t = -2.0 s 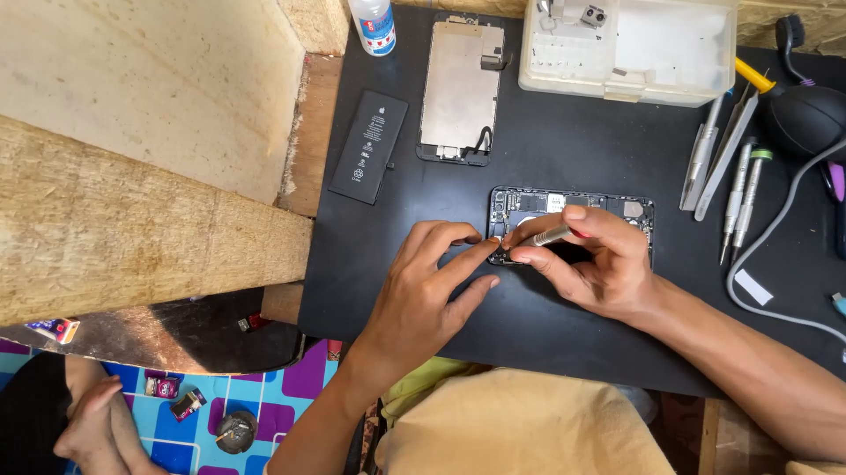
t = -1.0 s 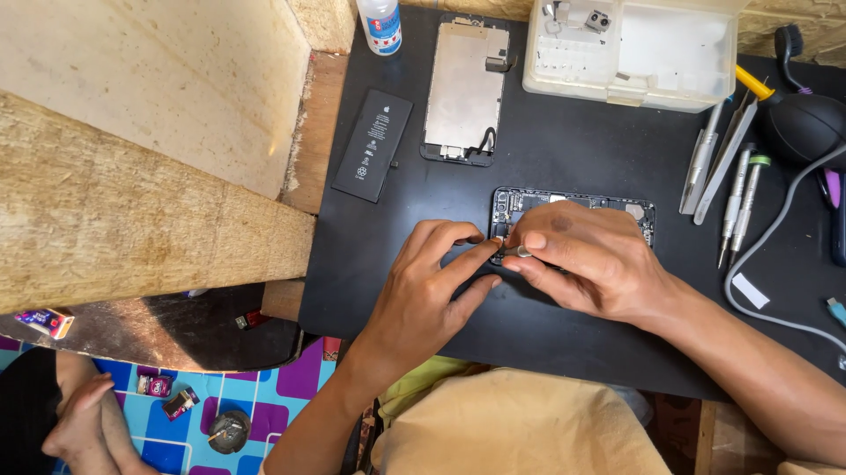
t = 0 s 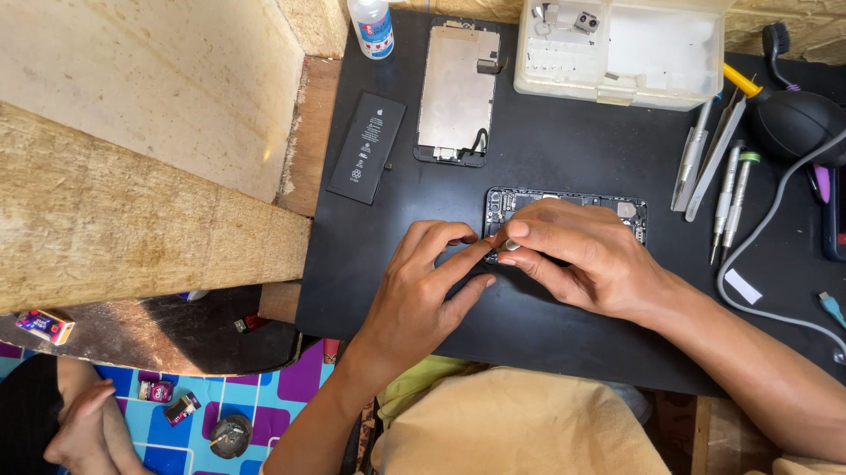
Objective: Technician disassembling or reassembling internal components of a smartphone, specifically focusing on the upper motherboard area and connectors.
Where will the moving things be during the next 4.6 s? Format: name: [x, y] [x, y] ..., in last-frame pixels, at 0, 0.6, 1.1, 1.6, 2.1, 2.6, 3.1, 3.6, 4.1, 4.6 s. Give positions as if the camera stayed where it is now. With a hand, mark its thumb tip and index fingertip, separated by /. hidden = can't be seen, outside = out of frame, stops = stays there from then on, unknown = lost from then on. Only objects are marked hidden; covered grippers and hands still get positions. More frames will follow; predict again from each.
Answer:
red-capped silver screwdriver: [509, 244] [803, 86] [780, 136] [748, 191] [719, 205] [725, 214] stops
left hand: [489, 280]/[496, 242] [490, 280]/[497, 246] [495, 281]/[497, 259] [495, 279]/[502, 239] [498, 277]/[503, 238] [497, 276]/[497, 236] [500, 278]/[502, 241] [606, 346]/[544, 238] [571, 324]/[556, 236] [513, 302]/[542, 219]
right hand: [506, 260]/[507, 224] [772, 92]/[769, 97] [727, 162]/outside [741, 211]/[769, 133] [710, 233]/[704, 190] [588, 286]/[610, 183] [589, 274]/[640, 188] [605, 292]/[610, 218] [644, 260]/[651, 197] [646, 260]/[650, 208]

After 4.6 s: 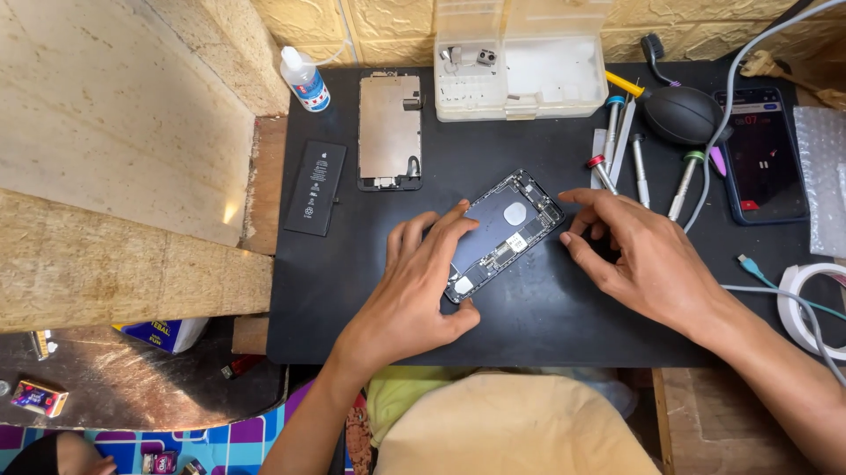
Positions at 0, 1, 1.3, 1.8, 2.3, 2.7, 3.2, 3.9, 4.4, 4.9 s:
opened smartphone chassis: [493, 237] [500, 238] [500, 239] [515, 255] [511, 265] [523, 269] [504, 273] stops
red-capped silver screwdriver: [615, 195] [621, 191] [620, 193] [625, 179] [583, 246] [545, 239] [494, 256] [479, 236] [460, 243] [461, 236]
left hand: [464, 305]/[472, 226] [475, 306]/[467, 238] [476, 299]/[457, 239] [512, 320]/[472, 268] [534, 344]/[483, 282] [539, 399]/[528, 343] [442, 329]/[404, 250] [447, 320]/[424, 261] [448, 318]/[423, 258] [449, 318]/[424, 252]
right hand: [572, 246]/[566, 201] [606, 201]/[620, 190] [617, 194]/[634, 192] [633, 172]/[649, 165] [542, 266]/[582, 255] [492, 297]/[549, 239] [495, 318]/[482, 236] [485, 242]/[510, 187] [468, 256]/[489, 211] [470, 249]/[491, 199]

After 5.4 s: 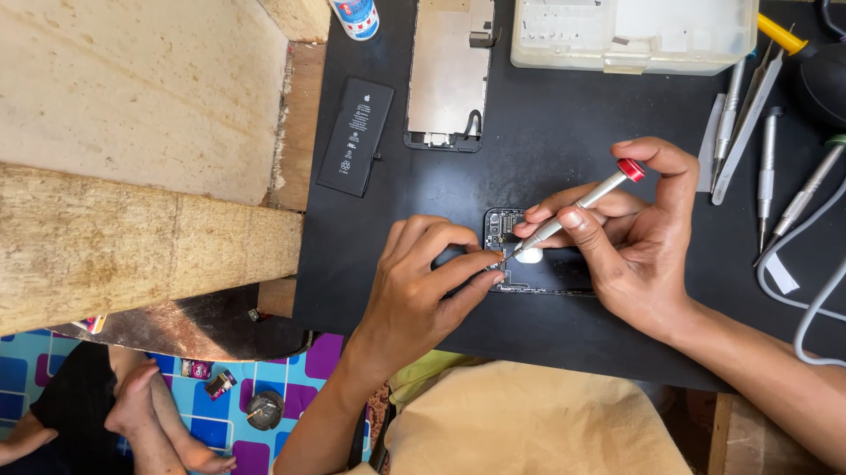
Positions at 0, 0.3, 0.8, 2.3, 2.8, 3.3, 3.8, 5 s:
red-capped silver screwdriver: [568, 215] [570, 213] [569, 214] [571, 232] [586, 266] [585, 266] [585, 272] [583, 280]
left hand: [497, 275]/[498, 260] [498, 275]/[496, 265] [496, 273]/[496, 263] [496, 267]/[495, 258] [500, 306]/[484, 253] [510, 299]/[504, 253] [512, 308]/[499, 229] [514, 314]/[505, 230]
right hand: [565, 217]/[618, 159] [564, 218]/[618, 159] [564, 219]/[615, 163] [565, 251]/[574, 217] [599, 283]/[587, 263] [594, 283]/[577, 263] [592, 290]/[576, 273] [591, 301]/[566, 279]

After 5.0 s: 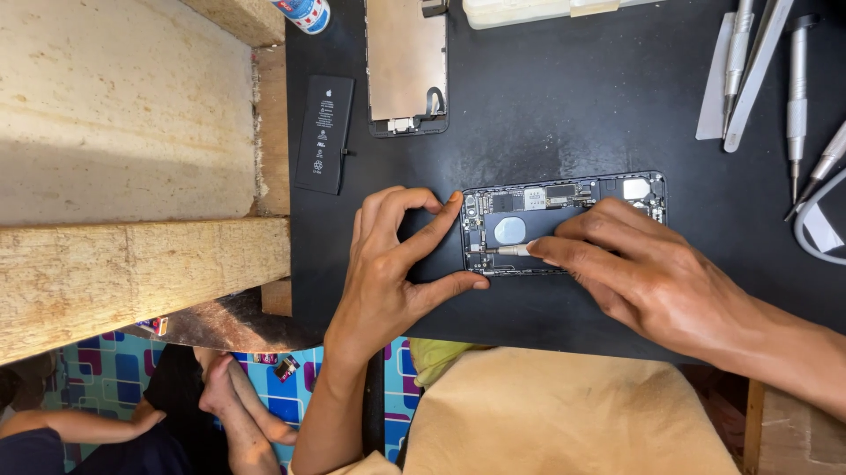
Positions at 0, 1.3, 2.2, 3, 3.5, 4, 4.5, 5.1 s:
right hand: [572, 269]/[538, 250] [536, 257]/[540, 236] [533, 255]/[545, 243] [522, 257]/[532, 226] [518, 250]/[532, 243] [519, 248]/[539, 241] [527, 253]/[539, 243] [527, 253]/[539, 243]

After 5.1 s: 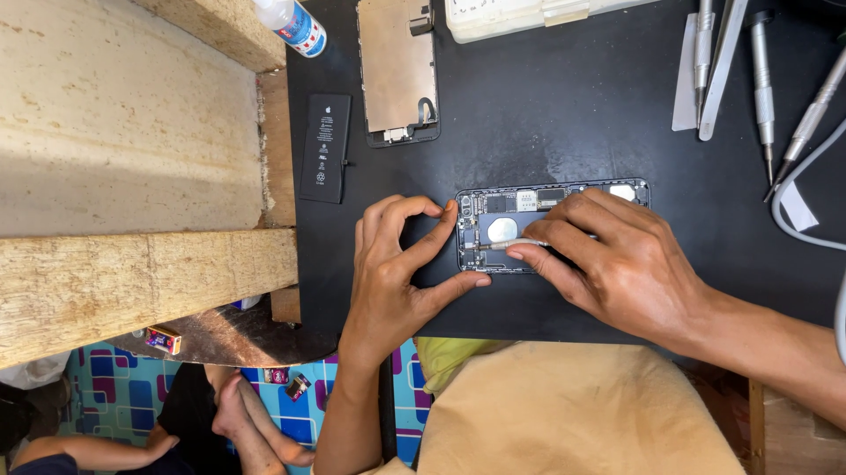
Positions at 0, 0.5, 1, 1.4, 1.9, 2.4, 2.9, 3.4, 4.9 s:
red-capped silver screwdriver: [547, 243] [546, 244] [548, 241] [548, 242] [570, 189] [629, 110] [529, 167] [517, 175] [475, 236]
left hand: [492, 283]/[464, 215] [492, 283]/[464, 218] [490, 280]/[455, 224] [489, 279]/[452, 224] [477, 278]/[443, 223] [478, 277]/[445, 223] [477, 274]/[445, 219] [474, 274]/[443, 223] [469, 273]/[438, 221]
right hand: [521, 248]/[532, 238] [524, 256]/[529, 240] [528, 250]/[533, 236] [530, 253]/[530, 233] [576, 201]/[573, 183] [633, 123]/[626, 98] [520, 182]/[517, 172] [503, 195]/[510, 111] [487, 255]/[470, 215]

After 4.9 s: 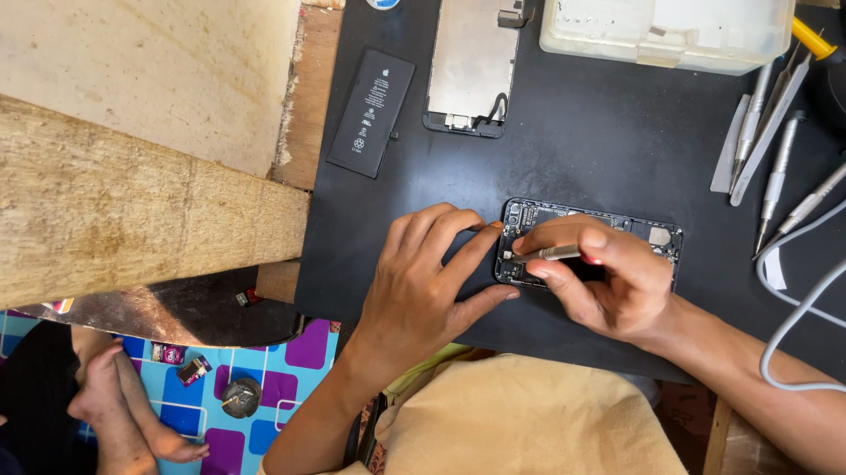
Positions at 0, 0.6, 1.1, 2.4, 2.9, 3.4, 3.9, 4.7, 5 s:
red-capped silver screwdriver: [551, 253] [528, 262] [537, 258] outside outside outside [838, 188] [819, 185] [819, 185]
left hand: [516, 289]/[498, 228] [514, 289]/[499, 230] [513, 290]/[499, 231] [529, 298]/[546, 208] [558, 273]/[568, 203] [556, 274]/[548, 174] [555, 273]/[543, 191] [546, 271]/[532, 202] [548, 269]/[534, 197]
right hand: [536, 274]/[583, 232] [514, 272]/[534, 250] [506, 270]/[539, 237] [823, 128]/outside outside outside [826, 199]/outside [814, 191]/[831, 166] [811, 195]/[837, 165]

